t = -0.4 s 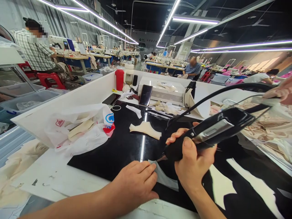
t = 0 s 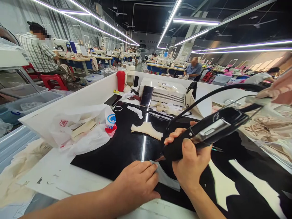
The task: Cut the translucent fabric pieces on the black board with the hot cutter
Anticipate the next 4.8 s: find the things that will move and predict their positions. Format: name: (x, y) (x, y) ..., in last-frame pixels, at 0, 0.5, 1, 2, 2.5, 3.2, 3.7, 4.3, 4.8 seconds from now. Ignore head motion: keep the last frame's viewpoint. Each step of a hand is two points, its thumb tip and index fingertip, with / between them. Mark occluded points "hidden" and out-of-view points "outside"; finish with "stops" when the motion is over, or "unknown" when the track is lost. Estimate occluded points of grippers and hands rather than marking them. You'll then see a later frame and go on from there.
black hot cutter: (208, 132) (201, 132) (235, 136) (263, 163) (269, 164) (270, 165) (265, 162) (270, 163) (266, 165)
left hand: (162, 194)/(156, 177) (163, 196)/(155, 178) (161, 200)/(160, 177) (168, 198)/(167, 179) (176, 207)/(177, 185) (175, 207)/(177, 186) (175, 208)/(176, 185) (175, 207)/(177, 186) (174, 205)/(177, 185)
right hand: (182, 135)/(192, 126) (178, 134)/(188, 124) (204, 138)/(214, 127) (228, 161)/(239, 147) (230, 164)/(242, 150) (232, 163)/(242, 149) (230, 160)/(243, 146) (232, 162)/(242, 151) (230, 163)/(240, 151)

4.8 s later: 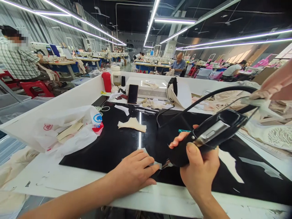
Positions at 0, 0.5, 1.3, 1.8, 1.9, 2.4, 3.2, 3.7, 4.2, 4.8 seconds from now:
black hot cutter: (208, 136) (179, 132) (154, 127) (156, 127) (156, 127) (155, 129) (153, 129) (157, 131) (161, 129) (175, 121)
translucent grey fabric piece: (148, 159) (140, 158) (135, 163) (135, 164) (135, 164) (134, 164) (133, 165) (131, 165) (135, 163) (141, 160)
left hand: (156, 184)/(159, 167) (122, 169)/(124, 158) (127, 167)/(126, 166) (126, 168)/(125, 166) (126, 167)/(125, 166) (122, 168)/(124, 167) (122, 176)/(125, 169) (119, 172)/(123, 168) (121, 174)/(126, 168) (131, 169)/(144, 154)
right hand: (185, 139)/(194, 129) (156, 136)/(169, 127) (134, 134)/(147, 124) (135, 133)/(148, 124) (135, 134)/(147, 125) (135, 136)/(146, 127) (132, 135)/(143, 126) (135, 137)/(146, 126) (139, 134)/(151, 125) (151, 125)/(168, 116)

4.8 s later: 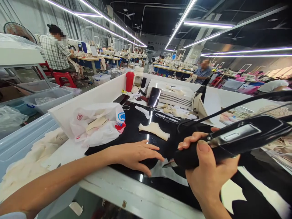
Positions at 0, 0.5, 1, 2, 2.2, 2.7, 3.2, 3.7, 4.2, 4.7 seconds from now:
black hot cutter: (232, 141) (219, 139) (212, 141) (208, 150) (206, 154) (232, 151) (245, 149) (242, 144) (231, 143) (233, 144)
translucent grey fabric piece: (163, 170) (163, 170) (163, 170) (165, 172) (163, 171) (161, 166) stops
left hand: (151, 177)/(167, 164) (153, 183)/(168, 162) (153, 185)/(170, 161) (153, 187)/(170, 164) (154, 188)/(169, 163) (150, 173)/(150, 171) (155, 162)/(160, 157) (158, 167)/(165, 161) (158, 183)/(166, 166) (158, 183)/(167, 166)
right hand: (195, 137)/(215, 131) (191, 135)/(209, 129) (186, 136)/(204, 129) (184, 147)/(198, 136) (182, 150)/(195, 138) (207, 145)/(224, 135) (205, 142)/(224, 136) (205, 138)/(221, 134) (199, 138)/(216, 138) (200, 139)/(217, 140)

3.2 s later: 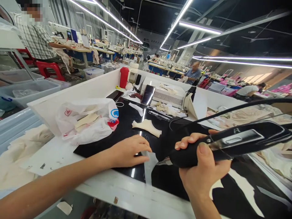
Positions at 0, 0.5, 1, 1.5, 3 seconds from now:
black hot cutter: (228, 144) (226, 140) (217, 139) (218, 140) (222, 142)
left hand: (147, 158)/(152, 153) (149, 163)/(156, 157) (149, 178)/(157, 161) (149, 178)/(158, 161) (152, 185)/(158, 161)
right hand: (195, 139)/(211, 133) (195, 135)/(209, 131) (189, 135)/(203, 135) (189, 136)/(205, 137) (191, 138)/(207, 133)

